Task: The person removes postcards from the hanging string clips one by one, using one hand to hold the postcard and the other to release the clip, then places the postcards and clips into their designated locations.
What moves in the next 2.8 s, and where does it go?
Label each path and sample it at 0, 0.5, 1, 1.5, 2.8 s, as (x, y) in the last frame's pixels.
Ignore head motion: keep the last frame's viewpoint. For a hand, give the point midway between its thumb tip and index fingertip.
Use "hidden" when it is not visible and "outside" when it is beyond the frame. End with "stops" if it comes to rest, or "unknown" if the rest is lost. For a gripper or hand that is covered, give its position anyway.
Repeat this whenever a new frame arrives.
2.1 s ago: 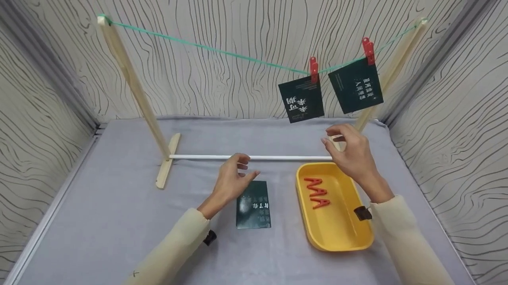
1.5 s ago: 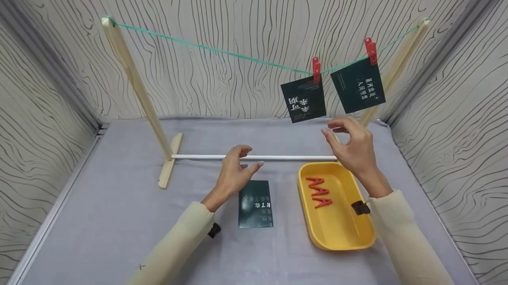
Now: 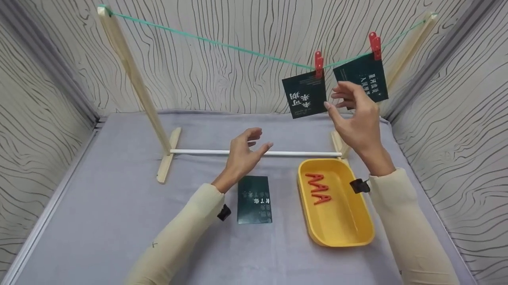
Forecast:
left hand: (274, 144) (278, 139) (279, 130) (280, 123) (290, 116)
right hand: (337, 101) (340, 94) (341, 86) (340, 80) (327, 66)

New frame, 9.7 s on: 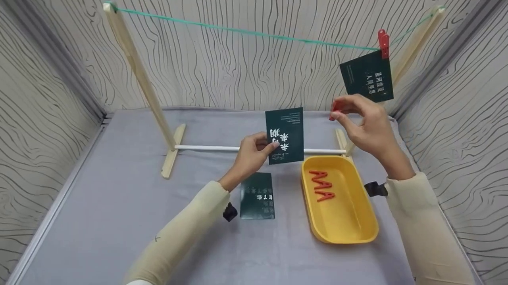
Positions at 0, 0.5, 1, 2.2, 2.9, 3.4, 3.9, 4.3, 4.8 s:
dark green postcard with large white characters: (285, 136) (284, 140) (279, 144) (264, 164) (262, 180) (260, 189) (258, 192) stops
red plastic clip: (334, 111) (331, 119) (320, 138) (316, 168) (318, 186) (317, 194) (318, 199) (318, 202) (321, 205)
left hand: (285, 148) (284, 152) (280, 157) (264, 175) (261, 186) (258, 194) (256, 196) (254, 194) (253, 193)
right hand: (339, 116) (332, 123) (320, 147) (316, 181) (320, 199) (321, 205) (322, 207) (323, 211) (324, 214)

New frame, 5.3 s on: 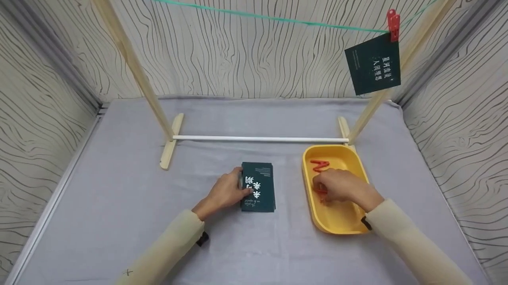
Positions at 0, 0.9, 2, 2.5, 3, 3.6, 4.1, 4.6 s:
left hand: (254, 186) (252, 186) (250, 184) (252, 185) (257, 179) (262, 172) (268, 166) (273, 160)
right hand: (325, 204) (325, 205) (322, 200) (322, 193) (322, 177) (328, 158) (338, 145) (349, 137)

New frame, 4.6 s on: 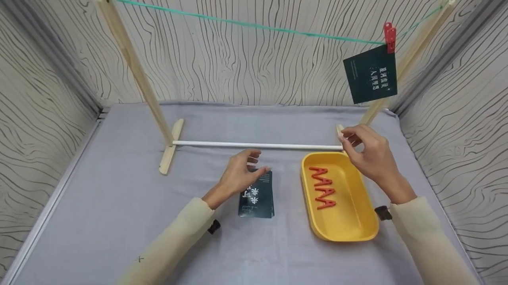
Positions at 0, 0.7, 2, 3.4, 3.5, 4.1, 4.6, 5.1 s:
left hand: (272, 167) (276, 158) (283, 146) (296, 131) (297, 129) (306, 121) (311, 116) (310, 111)
right hand: (347, 145) (361, 131) (369, 111) (382, 90) (383, 89) (393, 79) (394, 73) (396, 68)

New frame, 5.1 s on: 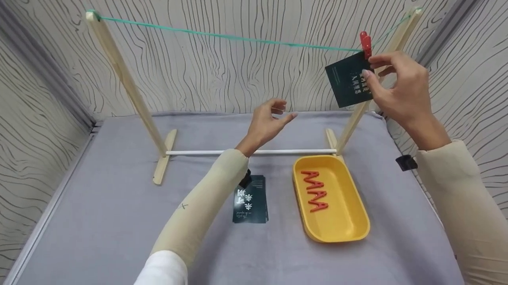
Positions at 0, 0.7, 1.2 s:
left hand: (298, 116) (303, 112) (308, 108)
right hand: (373, 73) (378, 57) (378, 40)

